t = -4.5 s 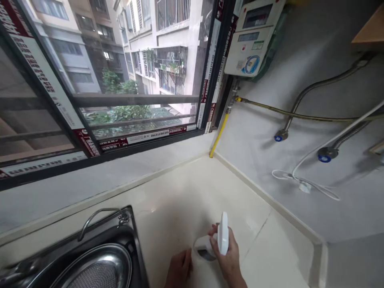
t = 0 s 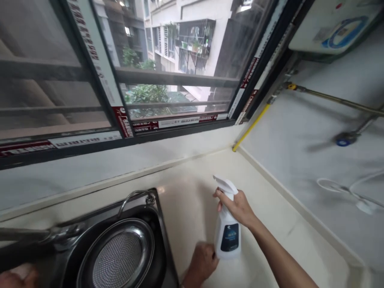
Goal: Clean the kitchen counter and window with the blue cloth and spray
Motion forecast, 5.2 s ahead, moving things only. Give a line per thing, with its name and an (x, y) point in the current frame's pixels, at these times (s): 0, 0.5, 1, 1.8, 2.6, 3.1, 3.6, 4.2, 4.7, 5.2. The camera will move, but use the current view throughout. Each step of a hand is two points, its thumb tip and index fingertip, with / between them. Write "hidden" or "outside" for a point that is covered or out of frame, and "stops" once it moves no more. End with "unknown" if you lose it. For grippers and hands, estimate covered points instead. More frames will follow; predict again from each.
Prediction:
white spray bottle: (228, 226) outside (232, 272) outside hidden hidden hidden hidden hidden hidden
blue cloth: hidden hidden outside outside outside outside outside outside (304, 279) (255, 200)
left hand: (221, 253)/(216, 263) (192, 240)/(194, 259) unknown
right hand: (216, 192)/(214, 197) (241, 252)/(234, 251) (216, 232)/(214, 231) outside unknown

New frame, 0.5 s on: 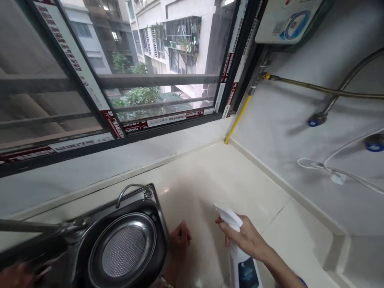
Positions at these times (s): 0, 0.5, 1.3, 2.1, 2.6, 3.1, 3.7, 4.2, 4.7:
white spray bottle: (241, 256) (214, 240) outside outside hidden hidden hidden hidden hidden
blue cloth: hidden outside outside outside outside outside outside (287, 247) (245, 185)
right hand: (219, 222)/(216, 224) (197, 208)/(197, 209) (276, 275)/(264, 266) outside unknown

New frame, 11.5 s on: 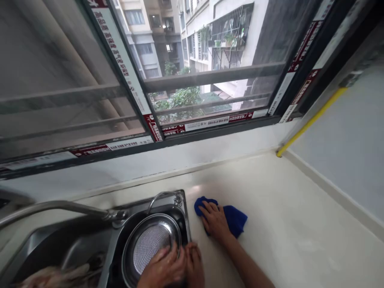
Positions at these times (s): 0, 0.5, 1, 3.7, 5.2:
blue cloth: (223, 217) (235, 232) (218, 229) (237, 177) (211, 213)
right hand: (202, 216)/(198, 205) (222, 243)/(215, 226) (217, 244)/(209, 227) (223, 170)/(222, 166) (201, 222)/(193, 209)

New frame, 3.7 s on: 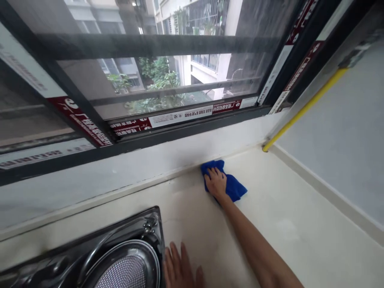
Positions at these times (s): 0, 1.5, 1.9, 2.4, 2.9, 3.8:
blue cloth: (223, 182) (193, 237) (179, 214) (178, 213) (179, 227) (179, 208)
right hand: (206, 175)/(206, 170) (181, 253)/(169, 237) (162, 231)/(154, 220) (153, 238)/(154, 230) (164, 261)/(159, 259) (159, 231)/(155, 226)

